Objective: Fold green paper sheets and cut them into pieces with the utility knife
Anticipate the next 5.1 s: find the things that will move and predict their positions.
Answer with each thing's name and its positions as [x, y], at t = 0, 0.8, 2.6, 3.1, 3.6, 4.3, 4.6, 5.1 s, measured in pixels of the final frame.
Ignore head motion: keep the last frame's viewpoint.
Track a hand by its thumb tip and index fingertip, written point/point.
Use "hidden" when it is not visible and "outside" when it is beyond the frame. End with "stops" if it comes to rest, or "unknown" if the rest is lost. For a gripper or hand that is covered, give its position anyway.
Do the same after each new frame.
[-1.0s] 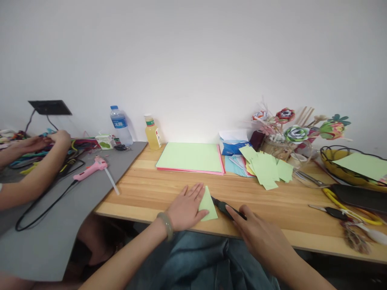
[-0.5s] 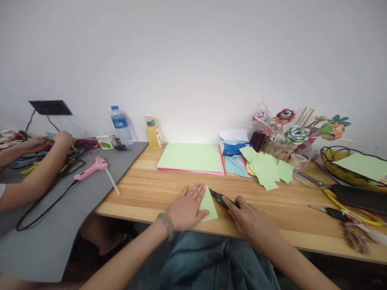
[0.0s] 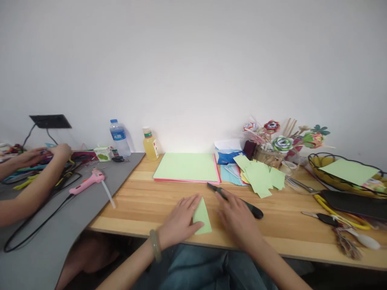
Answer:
small folded green paper triangle: [202, 217] [236, 196] hidden hidden hidden hidden hidden hidden
bunch of cut green paper pieces: [260, 176] [260, 176] [248, 176] [243, 178] [233, 171] [226, 158] [218, 152] [222, 148]
white paper strip: hidden hidden hidden hidden [251, 178] [250, 168] [223, 162] [249, 163]
left hand: [202, 225]/[202, 198] [197, 209]/[200, 199] [243, 178]/[233, 158] [253, 180]/[236, 158] [242, 163]/[243, 159] [227, 155]/[233, 155] [218, 152]/[222, 151] [221, 149]/[225, 149]
right hand: [220, 209]/[215, 195] [259, 205]/[248, 194] [253, 179]/[258, 169] [262, 167]/[247, 168] [254, 176]/[251, 174] [252, 171]/[249, 168] [220, 167]/[222, 163] [242, 169]/[242, 166]

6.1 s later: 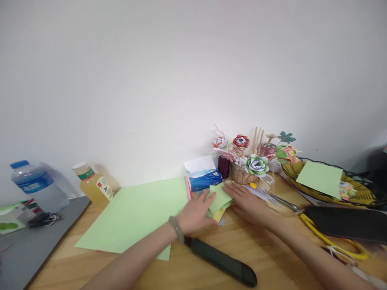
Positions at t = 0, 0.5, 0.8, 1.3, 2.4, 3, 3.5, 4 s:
dark green utility knife: [219, 259] [219, 259] [219, 259] [219, 259] [219, 259] [219, 259] [219, 259] [226, 245]
bunch of cut green paper pieces: [219, 200] [228, 211] [233, 213] [235, 209] [219, 199] stops
large green paper sheet: [138, 217] [138, 217] [138, 217] [138, 217] [138, 217] [134, 220] [135, 224] [133, 253]
yellow paper strip: hidden hidden hidden [253, 178] [258, 191] stops
left hand: [219, 226]/[215, 194] [222, 238]/[227, 220] [219, 233]/[226, 222] [220, 228]/[227, 218] [222, 222]/[222, 200] [181, 210]/[185, 198] [150, 258]/[155, 228] outside/[167, 270]
right hand: [236, 205]/[224, 190] [242, 233]/[231, 214] [247, 202]/[238, 194] [262, 190]/[263, 182] [222, 225]/[220, 199] [238, 216]/[232, 206] [211, 244]/[204, 227] [233, 253]/[226, 236]

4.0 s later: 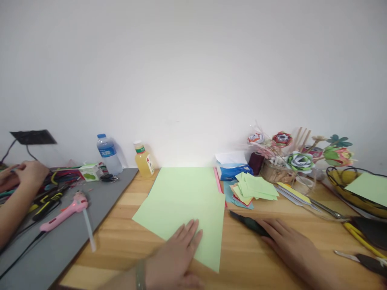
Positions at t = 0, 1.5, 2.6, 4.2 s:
dark green utility knife: [257, 228] [305, 235] stops
large green paper sheet: [184, 209] [177, 276] [178, 275] [189, 254]
left hand: [203, 289]/[204, 232] [180, 252]/[188, 236] [180, 252]/[193, 241] unknown
right hand: [263, 237]/[255, 223] outside/[221, 270] [240, 275]/[228, 261] [242, 276]/[242, 263]

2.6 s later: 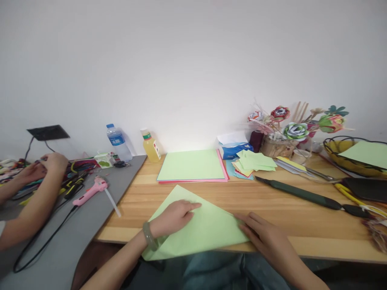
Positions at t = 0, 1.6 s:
large green paper sheet: [192, 227] [198, 213]
right hand: [242, 224]/[233, 217] [245, 227]/[245, 220]

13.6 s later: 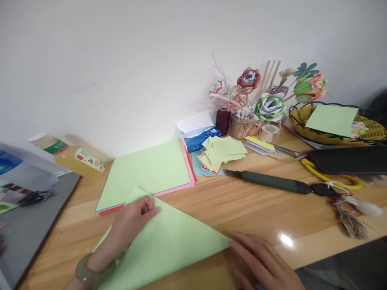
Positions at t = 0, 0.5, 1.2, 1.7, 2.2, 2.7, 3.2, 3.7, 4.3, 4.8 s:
large green paper sheet: [160, 242] [175, 263] hidden hidden hidden hidden hidden hidden hidden hidden
left hand: [158, 208]/[148, 215] [176, 241]/[174, 224] unknown
right hand: [239, 260]/[227, 239] [238, 254]/[231, 262] unknown

